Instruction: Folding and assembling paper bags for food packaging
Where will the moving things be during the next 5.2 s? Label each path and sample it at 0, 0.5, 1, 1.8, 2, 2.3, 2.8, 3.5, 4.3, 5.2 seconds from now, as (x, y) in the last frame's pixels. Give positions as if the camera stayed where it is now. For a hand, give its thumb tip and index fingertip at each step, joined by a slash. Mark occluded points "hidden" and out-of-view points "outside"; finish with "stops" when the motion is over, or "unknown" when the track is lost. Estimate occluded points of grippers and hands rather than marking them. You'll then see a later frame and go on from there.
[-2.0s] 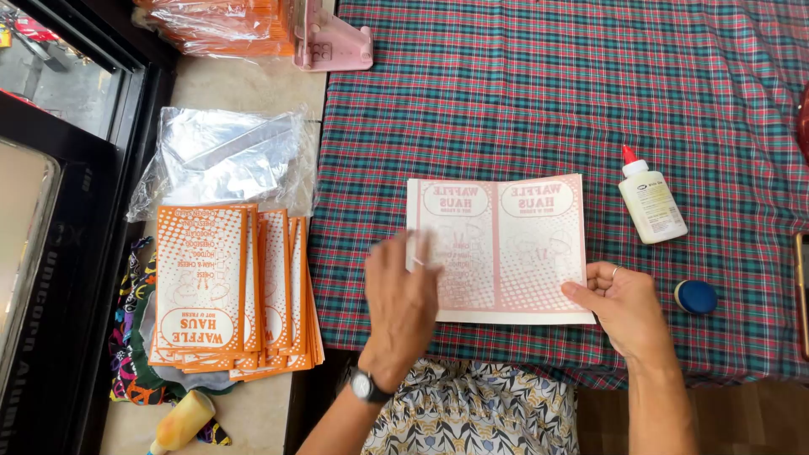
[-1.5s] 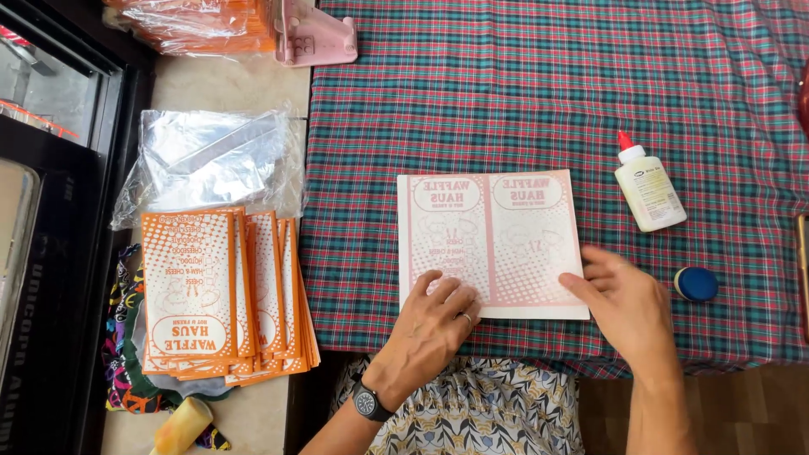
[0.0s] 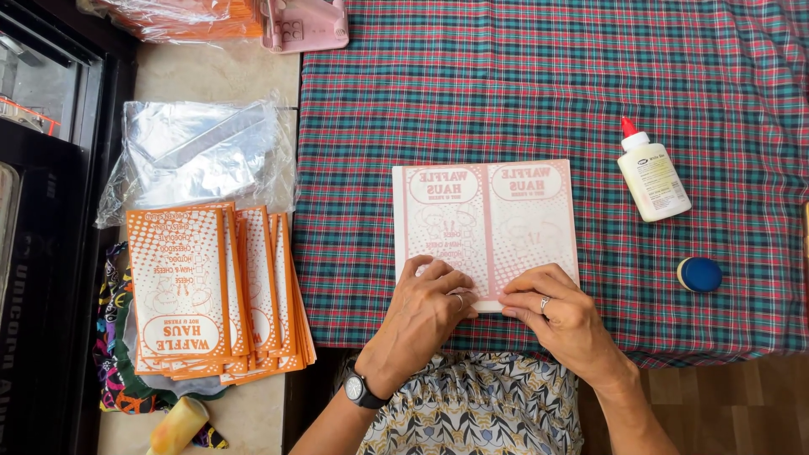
left hand: (480, 308)/(469, 307) (483, 311)/(473, 298) (455, 307)/(460, 291) (415, 290)/(405, 293) (417, 288)/(404, 296) (417, 286)/(403, 293) (429, 305)/(443, 287) (486, 351)/(480, 290) (507, 363)/(502, 289) (505, 356)/(501, 288)
right hand: (502, 311)/(500, 300) (501, 298)/(502, 295) (488, 299)/(493, 301) (487, 296)/(496, 292) (488, 292)/(497, 289) (488, 292)/(497, 288) (486, 289)/(498, 286) (521, 293)/(528, 285) (544, 298)/(547, 291) (562, 291)/(570, 277)

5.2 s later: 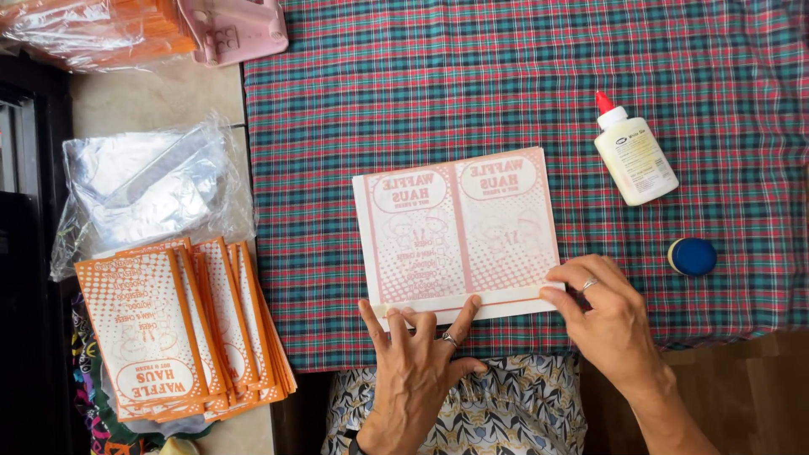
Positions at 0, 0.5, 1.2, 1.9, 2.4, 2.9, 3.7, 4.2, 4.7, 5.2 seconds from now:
orange and white Waffle Haus paper bag sheet: (458, 233) (457, 233) (454, 232) (452, 235) (447, 241) (450, 240) (454, 243) (446, 242) (440, 240) (437, 231)
small round blue-lidded jar: (691, 257) (606, 281) (559, 295) (470, 310) (424, 320) (339, 301) (310, 298) stops
left hand: (489, 367)/(478, 298) (486, 367)/(477, 299) (480, 365)/(473, 296) (471, 373)/(424, 295) (447, 342)/(418, 307) (355, 314)/(327, 293) (379, 326)/(381, 310) (375, 313)/(370, 322) (428, 323)/(432, 311) (469, 320)/(469, 324)
right hand: (545, 291)/(552, 276) (587, 284)/(604, 268) (538, 308)/(547, 289) (464, 337)/(479, 282) (449, 333)/(450, 311) (457, 322)/(455, 311) (457, 329)/(459, 316) (415, 299)/(415, 307) (500, 300)/(492, 306) (515, 314)/(517, 307)

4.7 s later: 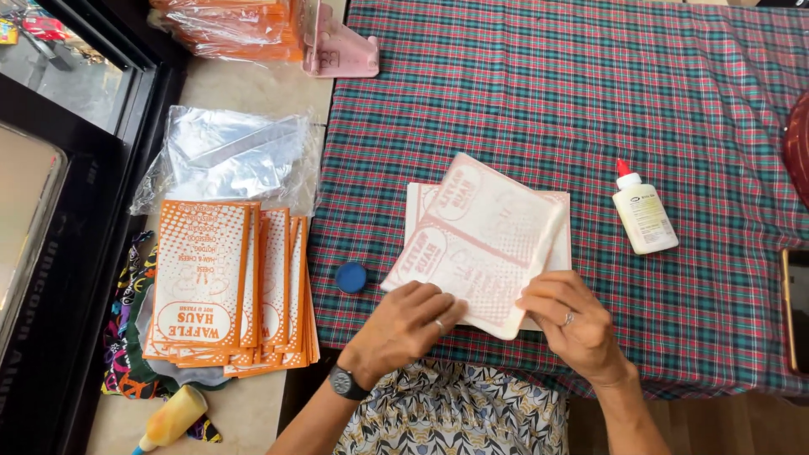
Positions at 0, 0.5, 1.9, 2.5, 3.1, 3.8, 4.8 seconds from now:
left hand: (454, 317)/(462, 305) (490, 323)/(488, 328) (522, 311)/(508, 305) (517, 309)/(507, 292) (518, 311)/(508, 290) (438, 306)/(420, 304) (423, 300)/(406, 307)
right hand: (525, 303)/(519, 305) (532, 323)/(536, 315) (539, 314)/(546, 317) (552, 332)/(539, 325) (568, 350)/(529, 331) (538, 352)/(501, 319) (539, 346)/(499, 314)

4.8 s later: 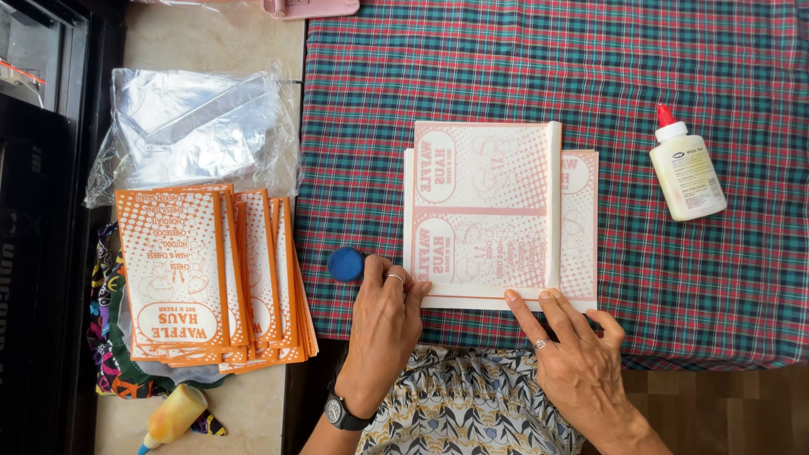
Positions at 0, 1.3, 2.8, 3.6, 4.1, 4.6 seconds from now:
small round blue-lidded jar: (346, 264) (341, 259) hidden (437, 297) (506, 306) (542, 323)
left hand: (426, 283)/(407, 292) (366, 271)/(360, 245) (404, 304)/(401, 280) (445, 311)/(453, 285) (481, 331)/(467, 297) (475, 329)/(465, 297)
right hand: (556, 327)/(511, 296) (555, 327)/(509, 298) (562, 332)/(556, 293) (543, 327)/(550, 284) (492, 317)/(501, 297) (520, 322)/(532, 297)

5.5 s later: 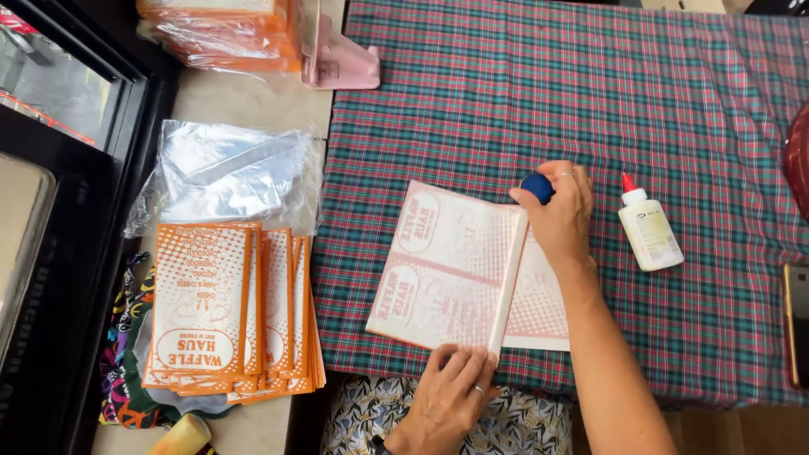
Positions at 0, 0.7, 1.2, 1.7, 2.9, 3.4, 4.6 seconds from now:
orange and white Waffle Haus paper bag sheet: (449, 270) (459, 322) (446, 357) (457, 345) (481, 346) (474, 249) (471, 265)
small round blue-lidded jar: (536, 188) (530, 249) stops
left hand: (501, 382)/(493, 357) (511, 406)/(517, 414) (489, 329)/(492, 292) (476, 310)/(472, 310) (493, 323)/(483, 321) (447, 318)/(454, 310) (449, 329)/(446, 325)
right hand: (512, 193)/(539, 174) (533, 300)/(523, 300) (502, 348)/(495, 331) (505, 379)/(506, 363) (524, 365)/(540, 337) (507, 324)/(512, 319) (524, 293)/(524, 282)

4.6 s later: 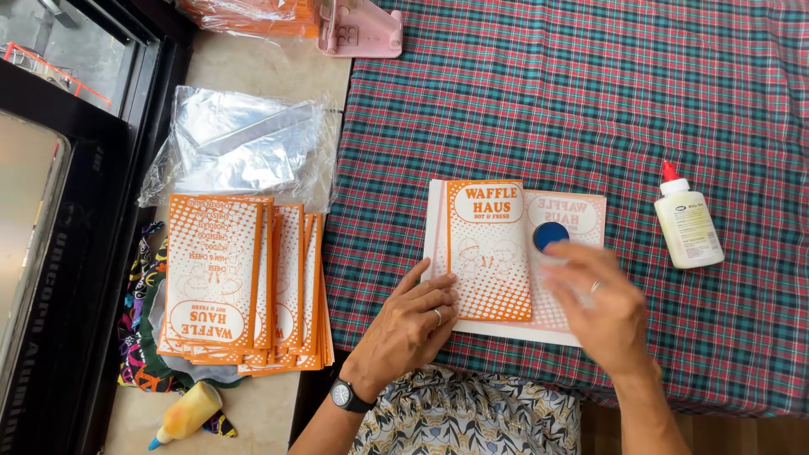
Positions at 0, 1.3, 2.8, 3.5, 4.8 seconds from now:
orange and white Waffle Haus paper bag sheet: (488, 252) (490, 252) (488, 249) (494, 262) (187, 299)
small round blue-lidded jar: (551, 238) (527, 211) (526, 199) (666, 312) (679, 315)
left hand: (461, 317)/(458, 312) (456, 303)/(485, 296) (457, 311)/(480, 314) (472, 333)/(468, 329) (327, 234)/(328, 219)
right hand: (543, 284)/(543, 273) (506, 213)/(523, 199) (504, 203)/(519, 184) (640, 314)/(664, 290) (579, 301)/(611, 277)

